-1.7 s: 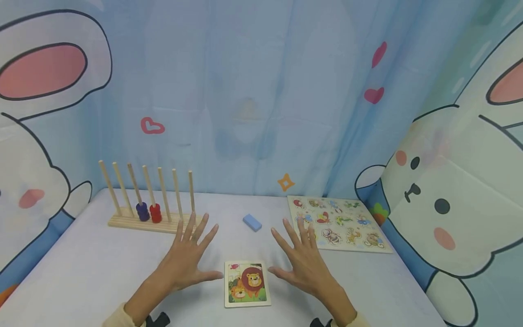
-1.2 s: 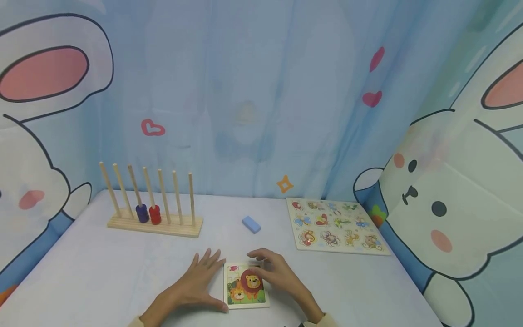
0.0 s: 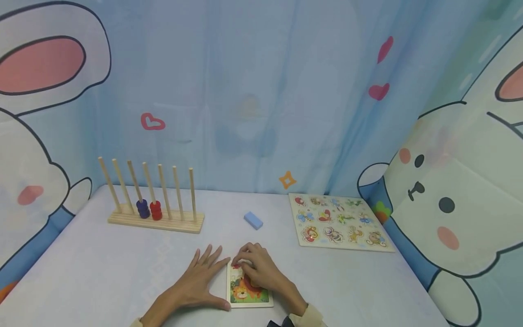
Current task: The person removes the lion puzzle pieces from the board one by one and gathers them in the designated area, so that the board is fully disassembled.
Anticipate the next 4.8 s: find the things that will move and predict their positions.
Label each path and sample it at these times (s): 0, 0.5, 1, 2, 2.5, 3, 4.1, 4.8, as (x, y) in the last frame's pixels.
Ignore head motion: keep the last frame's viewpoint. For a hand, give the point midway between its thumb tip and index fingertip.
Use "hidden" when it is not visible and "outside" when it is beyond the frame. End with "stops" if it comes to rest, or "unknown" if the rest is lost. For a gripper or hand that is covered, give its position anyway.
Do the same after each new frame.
cream puzzle piece with pink mark: (236, 270) (236, 270) (236, 270) (237, 269) (238, 268) (238, 267) (279, 264) (278, 267)
right hand: (253, 261) (253, 261) (254, 259) (253, 263) (253, 262) (252, 261) (291, 254) (288, 257)

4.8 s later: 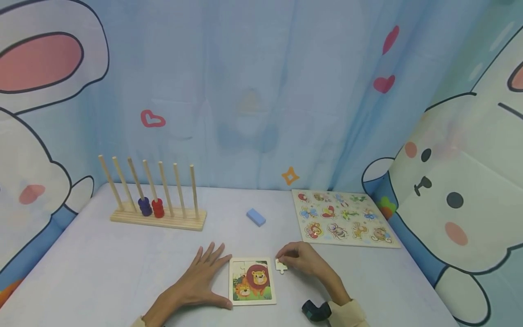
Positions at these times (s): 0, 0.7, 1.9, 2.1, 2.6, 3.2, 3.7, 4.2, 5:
cream puzzle piece with mane edge: (250, 265) (250, 265) (250, 265) (250, 265) (250, 265) (250, 265) (250, 264) (251, 265) (268, 251)
right hand: (291, 255) (284, 249) (259, 267) (259, 267) (260, 264) (261, 262) (262, 260) (262, 261) (281, 246)

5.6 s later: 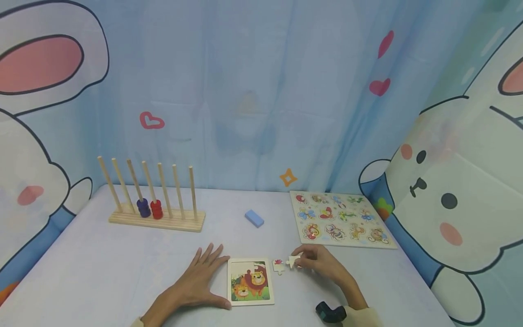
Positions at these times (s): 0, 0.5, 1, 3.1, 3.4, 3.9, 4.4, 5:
brown mane corner puzzle piece: (260, 266) (260, 266) (260, 266) (260, 266) (260, 266) (260, 267) (261, 265) (306, 254)
right hand: (307, 254) (306, 258) (309, 258) (271, 270) (272, 268) (272, 264) (274, 260) (316, 250)

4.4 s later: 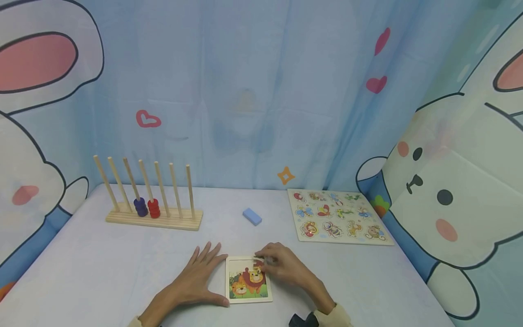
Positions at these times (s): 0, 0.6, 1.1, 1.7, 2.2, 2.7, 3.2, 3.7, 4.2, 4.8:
brown mane corner puzzle piece: (259, 263) (304, 252) (310, 263) stops
right hand: (272, 258) (314, 248) (322, 257) (322, 257) (291, 249) (254, 271) (254, 275) (256, 273) stops

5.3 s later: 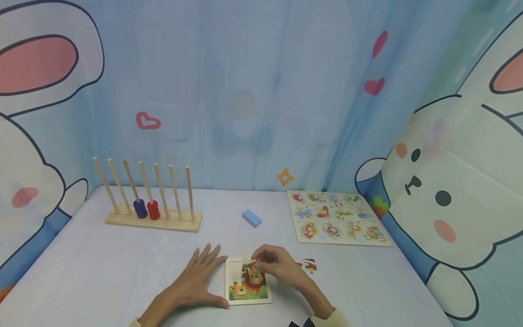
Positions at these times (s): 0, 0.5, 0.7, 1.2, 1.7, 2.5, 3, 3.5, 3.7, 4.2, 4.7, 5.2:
green and orange puzzle piece: (249, 267) (280, 278) (279, 281) (280, 282) (280, 283) hidden hidden hidden hidden hidden hidden (280, 283)
red-brown mane puzzle piece: (247, 278) (247, 278) (247, 278) (247, 278) (247, 278) (247, 278) (247, 278) (247, 279) (247, 278) (248, 277) (249, 276) (256, 271)
right hand: (268, 259) (297, 269) (296, 271) (296, 271) (294, 269) (266, 271) (265, 272) (264, 271) (265, 271) (266, 269) (263, 269) (270, 259)

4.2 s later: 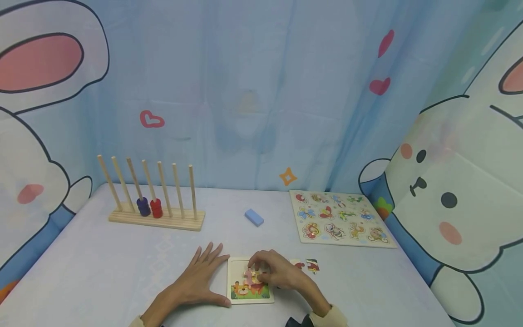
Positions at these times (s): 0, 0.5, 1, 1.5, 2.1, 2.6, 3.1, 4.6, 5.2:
red-brown mane puzzle piece: (250, 276) (251, 276) (258, 271) (300, 278) stops
lion face puzzle piece: (259, 277) (259, 277) (259, 277) (259, 277) (259, 277) (259, 277) (259, 277) (260, 277) (280, 261)
right hand: (268, 269) (265, 269) (273, 259) (310, 267) (314, 270) (298, 260) (272, 276) (274, 273) (297, 255)

